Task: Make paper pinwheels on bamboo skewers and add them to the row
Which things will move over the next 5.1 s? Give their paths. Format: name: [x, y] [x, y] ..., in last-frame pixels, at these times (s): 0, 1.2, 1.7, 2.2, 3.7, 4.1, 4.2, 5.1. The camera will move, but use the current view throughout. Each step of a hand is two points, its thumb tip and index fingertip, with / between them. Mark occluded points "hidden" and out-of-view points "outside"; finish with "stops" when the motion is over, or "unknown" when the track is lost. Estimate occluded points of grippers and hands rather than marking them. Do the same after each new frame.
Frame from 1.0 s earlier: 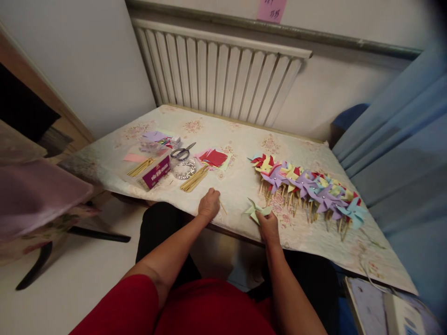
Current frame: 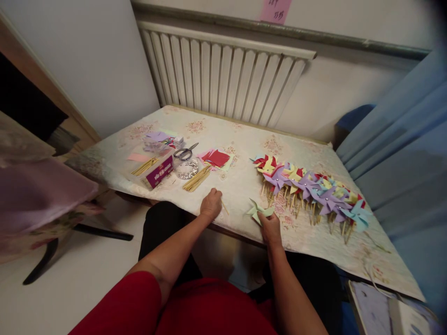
left hand: [219, 197]/[221, 198] [219, 198]/[221, 198] [219, 197]/[221, 198] [219, 197]/[221, 198] [219, 197]/[221, 198] [219, 197]/[221, 198] [219, 197]/[221, 198] [227, 205]/[225, 203]

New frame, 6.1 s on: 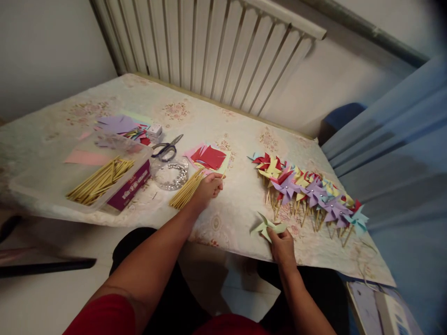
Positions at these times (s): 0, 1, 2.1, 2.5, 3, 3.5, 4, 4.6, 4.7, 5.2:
bamboo skewer: [219, 184] [213, 189] stops

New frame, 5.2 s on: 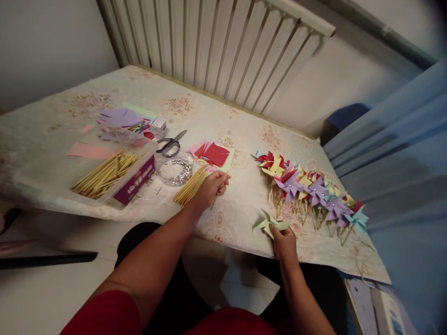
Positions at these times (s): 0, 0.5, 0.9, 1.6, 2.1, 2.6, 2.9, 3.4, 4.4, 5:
pale green paper pinwheel: [270, 222] [251, 201] [231, 191] [231, 188] [231, 186] [231, 187] [231, 187] [231, 187] [237, 186] [238, 188]
bamboo skewer: [219, 189] [221, 192] [225, 190] [229, 190] [230, 191] [230, 190] [230, 190] [230, 190] hidden hidden
left hand: [230, 176]/[227, 179] [232, 180]/[227, 183] [233, 180]/[229, 185] [236, 187]/[233, 186] [234, 187]/[232, 186] [235, 186]/[232, 186] [237, 186]/[232, 186] [237, 186]/[232, 186] [232, 186]/[231, 186] [233, 188]/[231, 191]
right hand: [269, 223]/[271, 224] [248, 201]/[249, 202] [232, 189]/[232, 191] [237, 186]/[236, 188] stops

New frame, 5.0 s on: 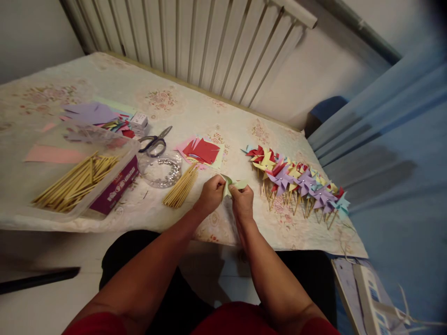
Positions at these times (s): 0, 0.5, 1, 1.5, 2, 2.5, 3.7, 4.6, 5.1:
pale green paper pinwheel: [231, 185] [236, 182] [241, 178] [232, 166] [235, 166] [235, 165] [231, 166] stops
left hand: [226, 186]/[225, 189] [227, 194]/[228, 193] [232, 199]/[228, 200] [231, 196]/[226, 196] [231, 192]/[225, 195] stops
right hand: [229, 185]/[231, 184] [236, 185]/[237, 182] [252, 180]/[249, 182] [232, 197]/[229, 201] [226, 199]/[225, 203] stops

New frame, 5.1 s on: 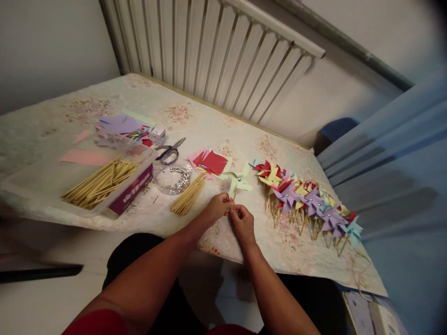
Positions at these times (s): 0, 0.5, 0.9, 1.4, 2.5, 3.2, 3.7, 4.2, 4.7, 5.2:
left hand: [236, 202]/[231, 204] [235, 202]/[230, 203] [234, 203]/[231, 203] [236, 205]/[231, 204] [233, 200]/[228, 196] [230, 194]/[226, 197] [231, 196]/[227, 198] [234, 197]/[228, 200] [235, 204]/[231, 202] [234, 204]/[231, 204]

